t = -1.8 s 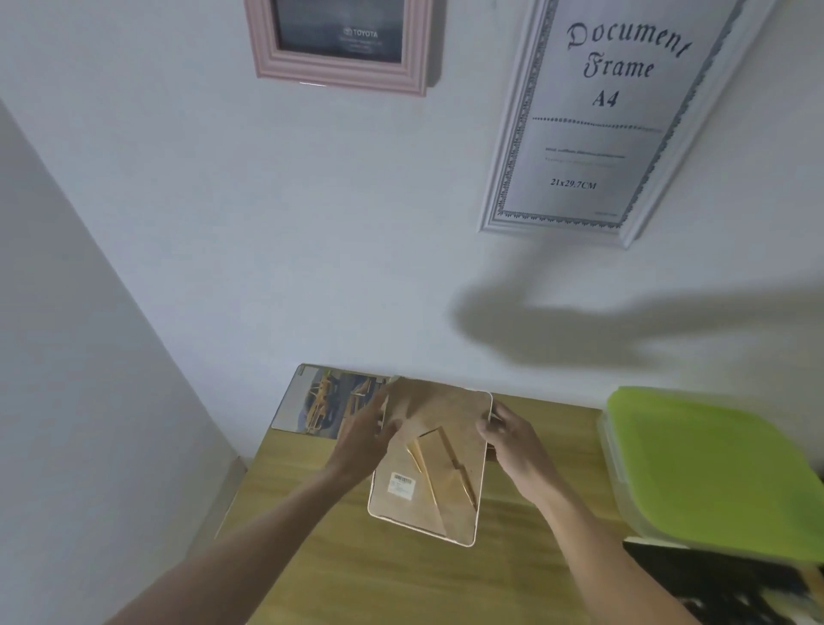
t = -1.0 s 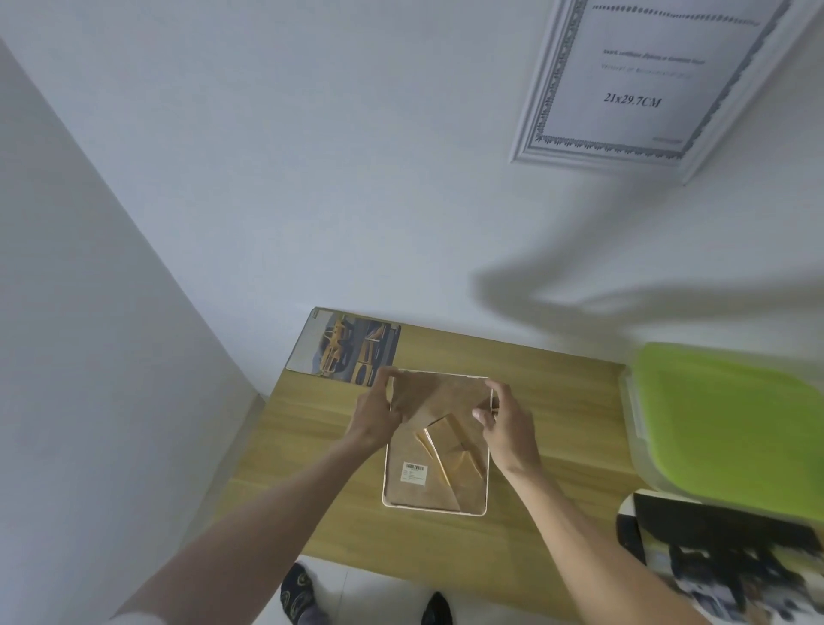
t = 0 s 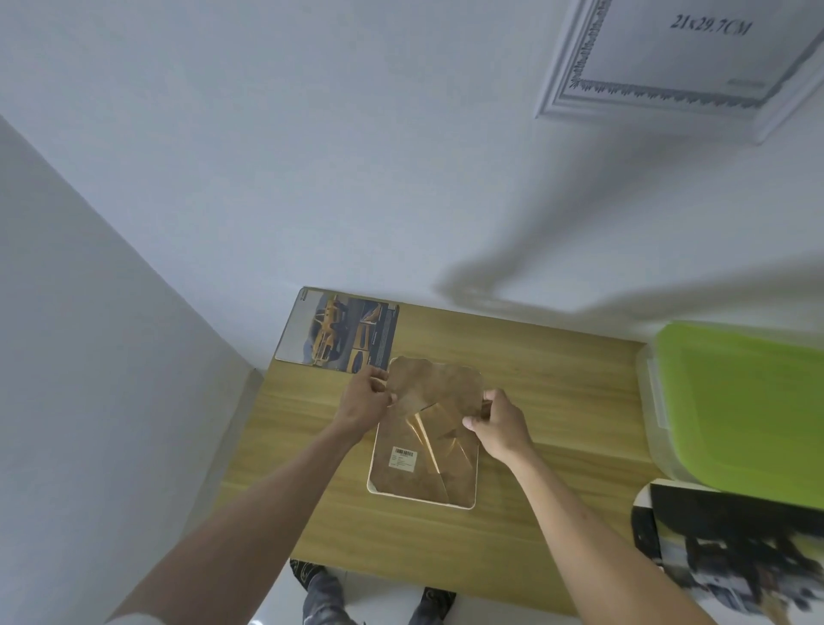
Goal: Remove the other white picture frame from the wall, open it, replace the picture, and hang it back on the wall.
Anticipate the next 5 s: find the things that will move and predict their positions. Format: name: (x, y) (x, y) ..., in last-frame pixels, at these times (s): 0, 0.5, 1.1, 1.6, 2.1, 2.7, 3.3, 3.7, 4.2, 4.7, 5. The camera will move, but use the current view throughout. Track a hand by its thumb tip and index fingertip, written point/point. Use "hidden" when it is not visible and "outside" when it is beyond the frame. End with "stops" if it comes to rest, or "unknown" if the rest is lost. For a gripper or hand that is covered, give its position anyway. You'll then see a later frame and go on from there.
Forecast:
brown backing board: (429, 429) (427, 432) (470, 408) (560, 420) (564, 411) stops
white specification sheet: hidden hidden (436, 447) (436, 447) (436, 447) (436, 447) (430, 441) (426, 441) (460, 440) (583, 516) (668, 561)
left hand: (395, 400)/(388, 382) (386, 443)/(387, 374) (438, 429)/(428, 346) (541, 456)/(527, 375) (545, 441)/(523, 408) (443, 415)/(436, 393) (394, 455)/(383, 435) (396, 456)/(383, 431) (408, 445)/(417, 435) (533, 522)/(537, 509) (620, 577)/(625, 561)
right hand: (466, 424)/(479, 402) (460, 445)/(485, 390) (508, 440)/(531, 380) (576, 456)/(606, 407) (594, 436)/(607, 420) (505, 448)/(502, 432) (464, 469)/(461, 475) (473, 457)/(468, 456) (505, 467)/(506, 449) (640, 554)/(633, 535) (736, 602)/(722, 577)

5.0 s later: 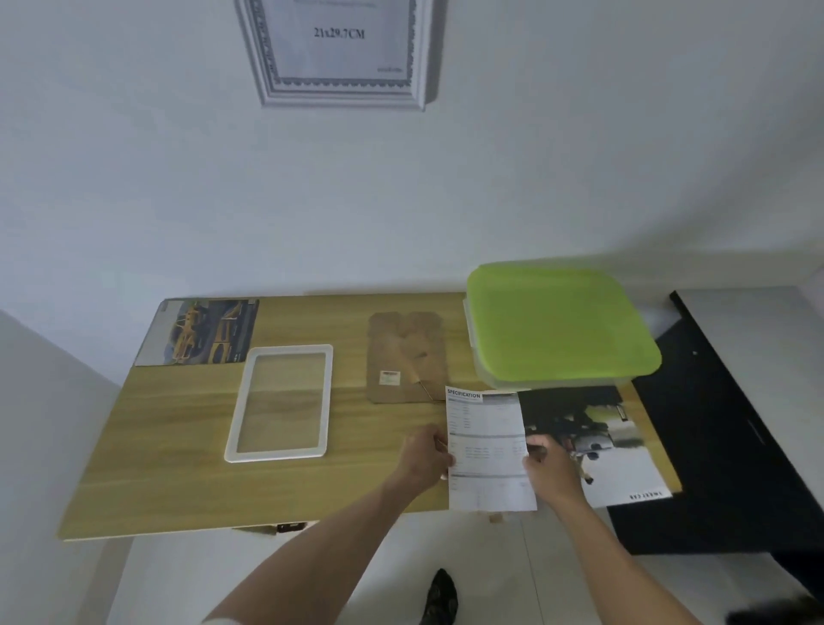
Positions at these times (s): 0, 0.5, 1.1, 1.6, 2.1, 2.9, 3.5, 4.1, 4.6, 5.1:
white specification sheet: (489, 448) (522, 449) (510, 436) stops
yellow truck picture: (198, 331) (198, 331) (198, 331) (198, 331) (198, 331) (196, 336) (179, 317) (213, 299) (271, 371) (275, 401)
left hand: (444, 466)/(447, 454) (479, 461)/(484, 451) (418, 417)/(405, 401) (240, 360)/(232, 349) (183, 354)/(177, 324) (183, 383)/(180, 361) (159, 333)/(165, 326) (165, 295)/(149, 273) (228, 376)/(234, 342) (241, 404)/(243, 384)
right hand: (531, 461)/(522, 446) (560, 461)/(554, 445) (458, 410)/(463, 395) (288, 352)/(298, 337) (202, 353)/(212, 327) (220, 355)/(219, 360) (181, 327)/(175, 315) (252, 281)/(255, 265) (307, 364)/(321, 350) (316, 393)/(327, 371)

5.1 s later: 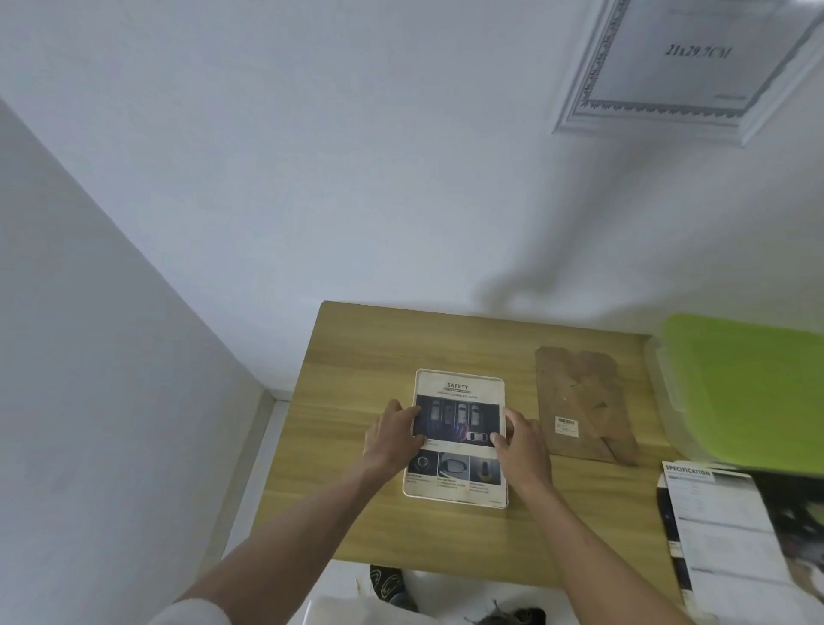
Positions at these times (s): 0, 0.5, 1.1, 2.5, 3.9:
brown backing board: (585, 403) (585, 403) (585, 403) (472, 421) (458, 446)
left hand: (424, 435)/(420, 411) (422, 435)/(418, 408) (483, 413)/(467, 392) (434, 446)/(432, 418) (418, 484)/(412, 460)
right hand: (495, 432)/(503, 409) (497, 431)/(503, 406) (571, 417)/(580, 400) (514, 466)/(525, 428) (501, 490)/(503, 470)

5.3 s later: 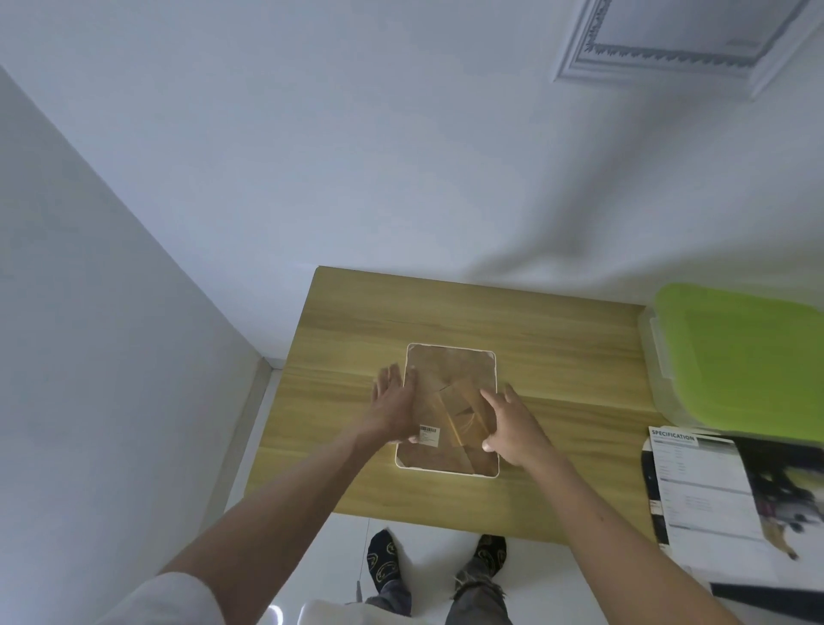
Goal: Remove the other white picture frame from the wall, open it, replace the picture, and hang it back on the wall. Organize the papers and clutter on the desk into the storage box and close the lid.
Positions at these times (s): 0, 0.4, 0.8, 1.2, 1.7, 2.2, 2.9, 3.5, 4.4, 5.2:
white picture frame: (448, 408) (460, 404) (498, 370) (686, 340) outside outside outside outside outside outside
brown backing board: (448, 408) (460, 403) (499, 370) hidden hidden hidden hidden hidden hidden hidden
left hand: (417, 438)/(410, 365) (426, 396)/(409, 364) (474, 368)/(484, 348) (666, 388)/(688, 372) (820, 250)/(769, 187) outside unknown
right hand: (487, 445)/(484, 385) (492, 413)/(507, 394) (546, 368)/(553, 350) (698, 321)/(688, 315) outside outside unknown

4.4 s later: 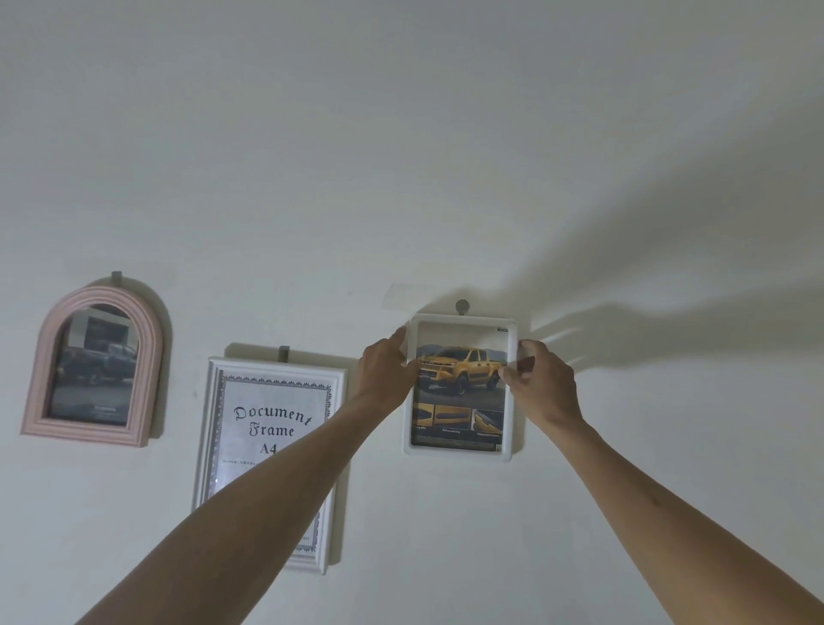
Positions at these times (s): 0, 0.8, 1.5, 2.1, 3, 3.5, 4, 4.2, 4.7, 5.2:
left hand: (421, 355)/(407, 325) outside outside outside outside outside outside outside outside outside
right hand: (502, 367)/(515, 349) outside outside outside outside outside outside outside outside outside

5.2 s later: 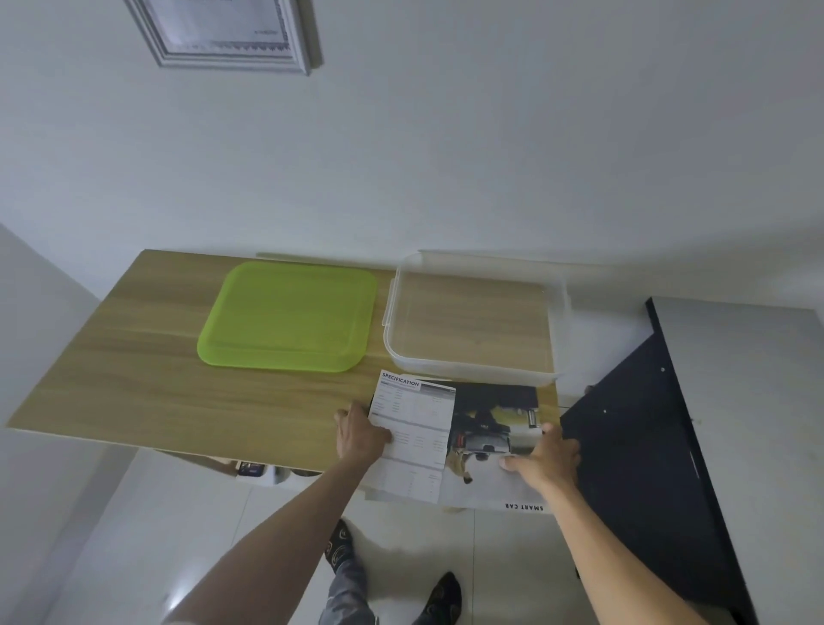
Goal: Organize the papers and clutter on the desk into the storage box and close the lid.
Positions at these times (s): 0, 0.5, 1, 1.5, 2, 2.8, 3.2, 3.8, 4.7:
white specification sheet: (409, 436) (400, 440) (369, 427) (395, 339) (442, 305) (438, 328) (436, 321) stops
stack of car brochures: (470, 445) (468, 452) (438, 444) (464, 354) (492, 308) (483, 332) stops
left hand: (392, 439)/(369, 418) (371, 446)/(372, 411) (334, 434)/(336, 396) (360, 342)/(362, 308) (411, 303)/(416, 281) (441, 349)/(430, 318) (447, 323)/(433, 296) (293, 293)/(269, 276) (213, 315)/(195, 310)
right hand: (501, 465)/(542, 433) (526, 467)/(536, 438) (501, 469)/(514, 439) (525, 373)/(545, 343) (545, 319)/(561, 294) (494, 349)/(495, 316) (483, 332)/(488, 300) (347, 287)/(363, 261) (325, 318)/(365, 305)

